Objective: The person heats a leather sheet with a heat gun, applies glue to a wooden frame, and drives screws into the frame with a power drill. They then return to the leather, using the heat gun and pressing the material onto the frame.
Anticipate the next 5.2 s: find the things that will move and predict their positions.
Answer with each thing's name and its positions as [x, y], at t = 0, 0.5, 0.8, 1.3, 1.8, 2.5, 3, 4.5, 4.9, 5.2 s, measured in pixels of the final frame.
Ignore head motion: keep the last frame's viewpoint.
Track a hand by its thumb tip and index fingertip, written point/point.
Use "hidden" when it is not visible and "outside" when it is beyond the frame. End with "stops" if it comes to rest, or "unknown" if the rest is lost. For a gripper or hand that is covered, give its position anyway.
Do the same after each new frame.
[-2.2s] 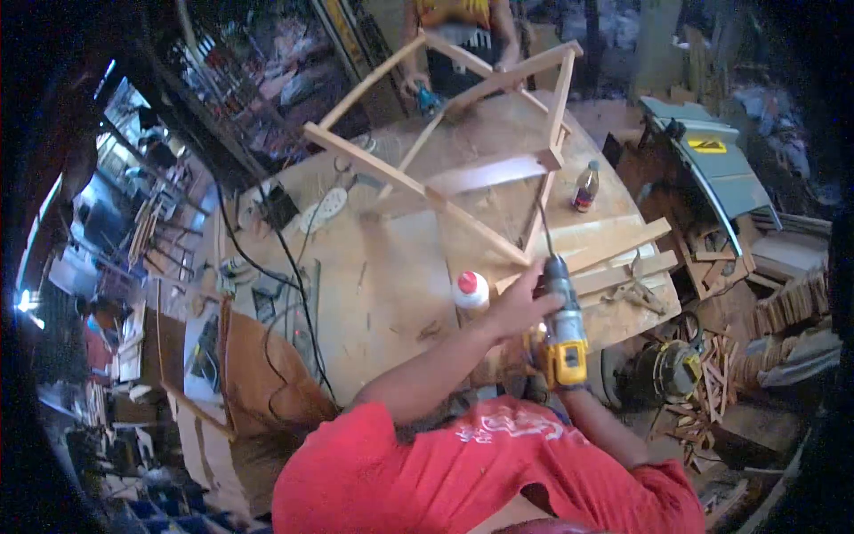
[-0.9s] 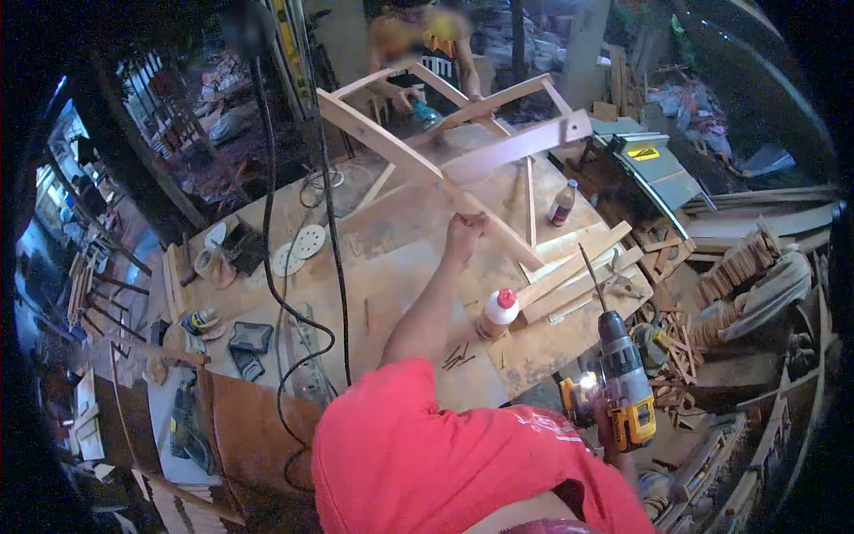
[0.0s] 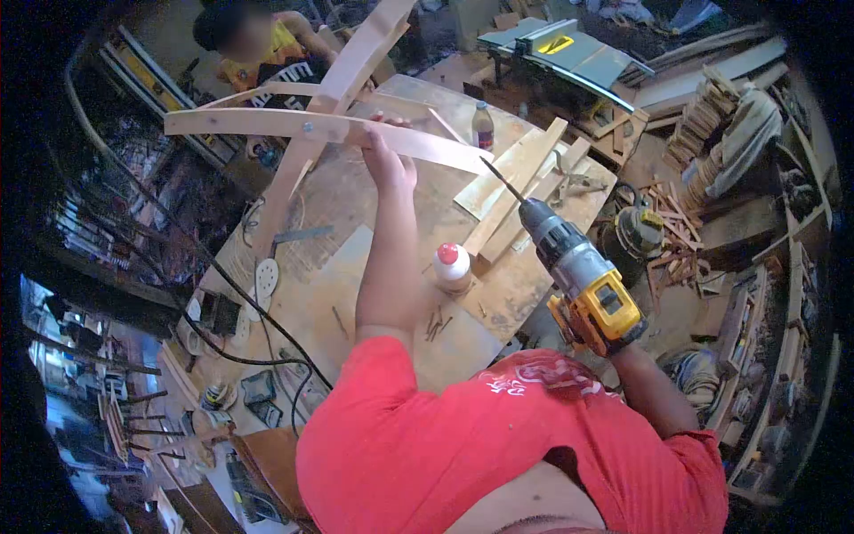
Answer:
yellow cordless drill: [582, 278] [566, 296] [588, 307] [591, 320] [593, 319] [599, 313] [592, 307] [581, 316] stops
pale wooden folding frame: [327, 117] [365, 154] [360, 190] [387, 190] [374, 193] [345, 163] [346, 132] [356, 140] stops
left hand: [370, 126]/[372, 119] [437, 150]/[462, 172] [455, 170]/[471, 190] [478, 204]/[476, 197] [489, 198]/[492, 206] [498, 185]/[504, 197] [486, 147]/[491, 158] [495, 144]/[491, 154] stops
right hand: [561, 315]/[564, 290] [552, 321]/[556, 307] [563, 331]/[568, 320] [572, 333]/[578, 322] [582, 327]/[575, 318] [576, 325]/[571, 314] [581, 325]/[578, 311] [569, 330]/[571, 316] [573, 323]/[572, 312] [575, 317]/[574, 309]

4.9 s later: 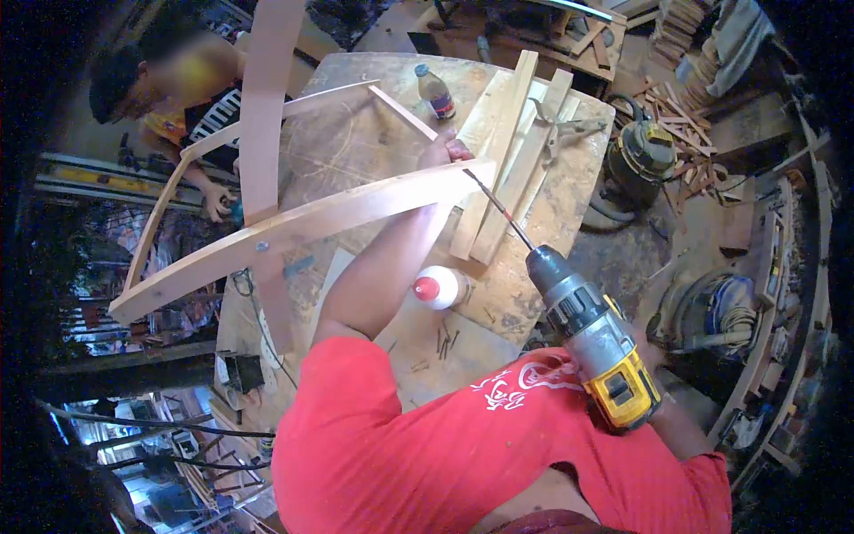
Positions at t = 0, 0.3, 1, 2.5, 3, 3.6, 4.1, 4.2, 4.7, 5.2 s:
yellow cordless drill: [594, 339] [595, 340] [596, 343] [610, 88] [622, 65] [437, 22] [422, 58] [423, 54] [429, 42] [433, 50]
pale wooden folding frame: [287, 184] [287, 185] [285, 187] [307, 208] [312, 206] [312, 206] [314, 217] [306, 228] [285, 268] [254, 271]
left hand: [453, 128]/[447, 142] [453, 129]/[446, 143] [456, 129]/[445, 142] [393, 244]/[395, 256] [393, 323]/[387, 317] outside [329, 38]/[316, 49] [304, 49]/[289, 60] [173, 117]/[154, 126] [139, 166]/[121, 187]
right hand: [582, 359]/[582, 337] [584, 354]/[584, 332] [593, 336]/[584, 325] [607, 119]/[602, 119] [621, 97]/[619, 95] [448, 39]/[439, 32] [438, 70]/[429, 68] [437, 67]/[428, 64] [442, 56]/[430, 50] [446, 63]/[435, 62]

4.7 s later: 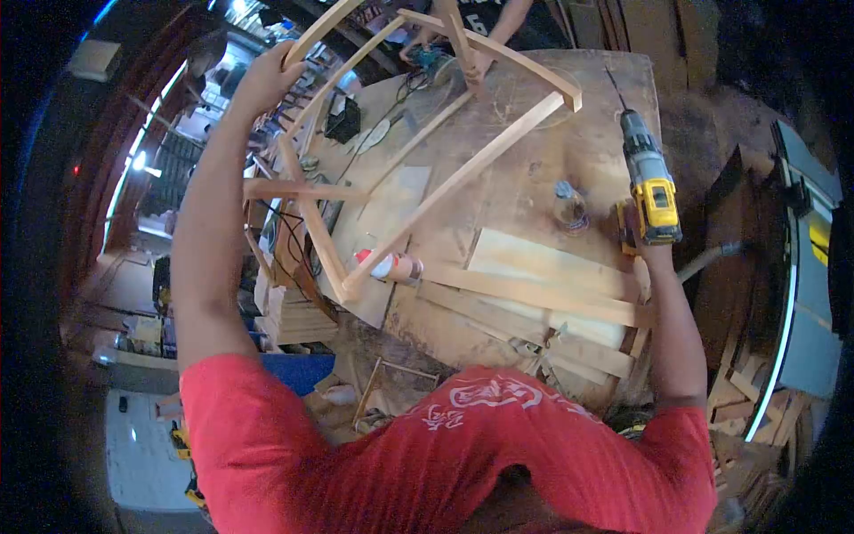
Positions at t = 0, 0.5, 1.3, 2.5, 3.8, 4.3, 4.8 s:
yellow cordless drill: [647, 184] [652, 192] [679, 177] [673, 149] [634, 114] stops
pale wooden folding frame: [390, 140] [383, 114] [371, 124] stops
left hand: [304, 62]/[300, 47] [285, 59]/[275, 56] [273, 76]/[260, 71] [537, 146]/[529, 160] [533, 178]/[519, 162] [517, 180]/[512, 163] [522, 176]/[517, 163]
right hand: [631, 207]/[636, 190] [633, 214]/[637, 198] [664, 203]/[667, 194] [680, 165]/[668, 171] [639, 132]/[642, 138] [646, 134]/[652, 125] [649, 134]/[653, 125]

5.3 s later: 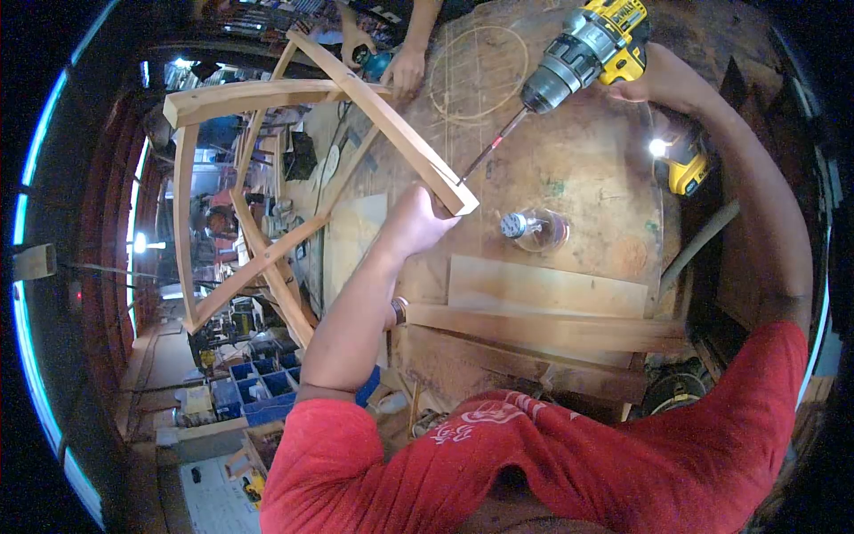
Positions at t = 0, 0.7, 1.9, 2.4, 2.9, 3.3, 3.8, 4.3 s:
yellow cordless drill: [598, 60] [654, 53] [615, 215] [630, 191] [529, 512] [415, 454] [384, 449] [428, 425]
pale wooden folding frame: [300, 184] [303, 189] [311, 203] [308, 229] [308, 229] [301, 230] [240, 190] [248, 165]
left hand: [464, 211]/[458, 191] [458, 216]/[448, 197] [429, 228]/[431, 237] [327, 357]/[314, 346] [296, 348]/[310, 335] [288, 315]/[297, 314] [249, 298]/[260, 303] [223, 260]/[245, 253]
right hand: [622, 96]/[624, 76] [652, 85]/[664, 84] [607, 223]/[624, 200] [617, 209]/[625, 197] [524, 449]/[525, 438] [453, 432]/[464, 424] [418, 418]/[432, 403] [457, 401]/[469, 392]

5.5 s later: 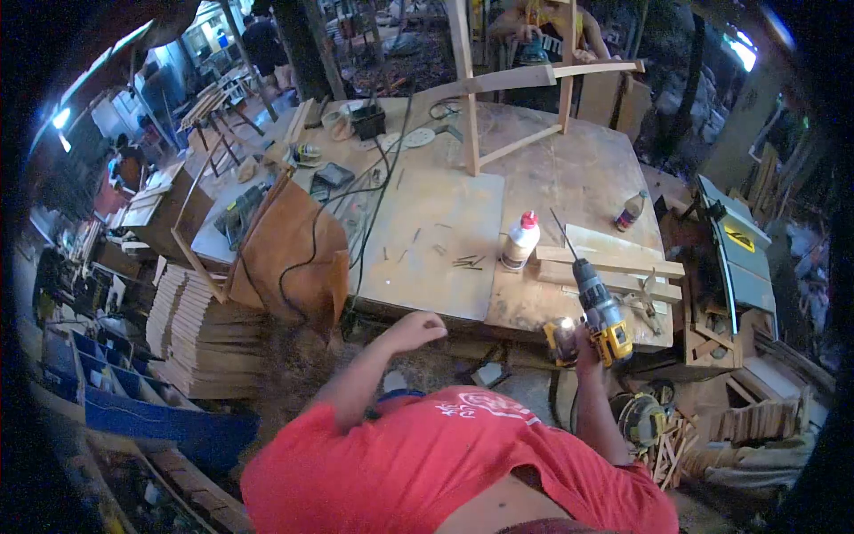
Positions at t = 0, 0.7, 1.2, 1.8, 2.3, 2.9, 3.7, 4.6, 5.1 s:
yellow cordless drill: [598, 314] [467, 246] [471, 252] [495, 253] [449, 249] stops
dark blue heat gun: [240, 214] [240, 214] [240, 214] [240, 214] [239, 213] [234, 212] [235, 257] [284, 272] [238, 246]
brown stained wooden frame: [227, 214] [227, 214] [227, 214] [227, 214] [227, 214] [227, 214] [228, 226] [205, 191] [249, 205]
brown leather sheet: [291, 251] [291, 251] [291, 251] [291, 251] [291, 251] [291, 251] [291, 251] [265, 238] [309, 280]
left hand: [444, 333]/[441, 331] [179, 280]/[196, 278] [242, 348]/[264, 347] [233, 273]/[232, 272] [227, 214]/[226, 213] [209, 231]/[218, 217] [238, 180]/[237, 175] [231, 139]/[235, 130] [282, 162]/[288, 154]
right hand: [578, 332]/[581, 333] [458, 269]/[473, 260] [462, 271]/[468, 270] [479, 282]/[503, 281] [271, 290]/[277, 285] [216, 256]/[225, 238] [201, 290]/[214, 270] [236, 307]/[260, 300] [190, 270]/[218, 265]

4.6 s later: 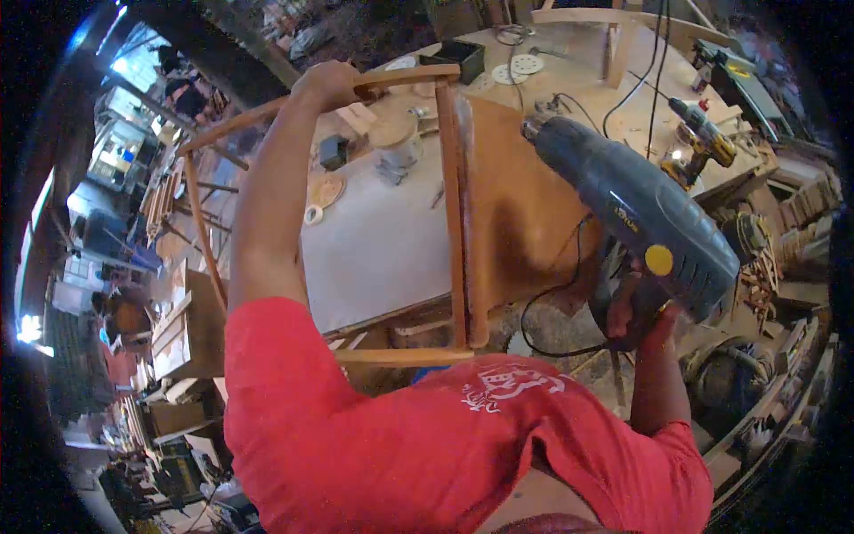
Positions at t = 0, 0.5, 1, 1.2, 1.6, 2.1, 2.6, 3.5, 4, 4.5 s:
dark blue heat gun: [638, 220] [590, 220] [557, 140] [567, 145] [572, 136] [574, 151] [584, 160] [570, 147] [575, 155] [574, 171]
brown stained wooden frame: [334, 220] [382, 215] [379, 210] [387, 224] stops
brown leather sheet: [527, 214] [538, 249] [540, 238] stops
left hand: [373, 101]/[360, 91] [420, 130]/[415, 119] [406, 148]/[402, 127] [403, 224]/[394, 203] [417, 294]/[413, 275] [424, 310]/[420, 292] [493, 291]/[490, 262] [527, 282]/[515, 249] [543, 262]/[509, 238] unknown
right hand: [650, 291]/[636, 270] [591, 301]/[584, 267] [562, 172]/[550, 176] [581, 178]/[566, 182] [597, 168]/[579, 172] [602, 180]/[584, 188] [616, 197]/[594, 200] [611, 176]/[589, 177] [628, 169]/[607, 175] [627, 188]/[606, 193]

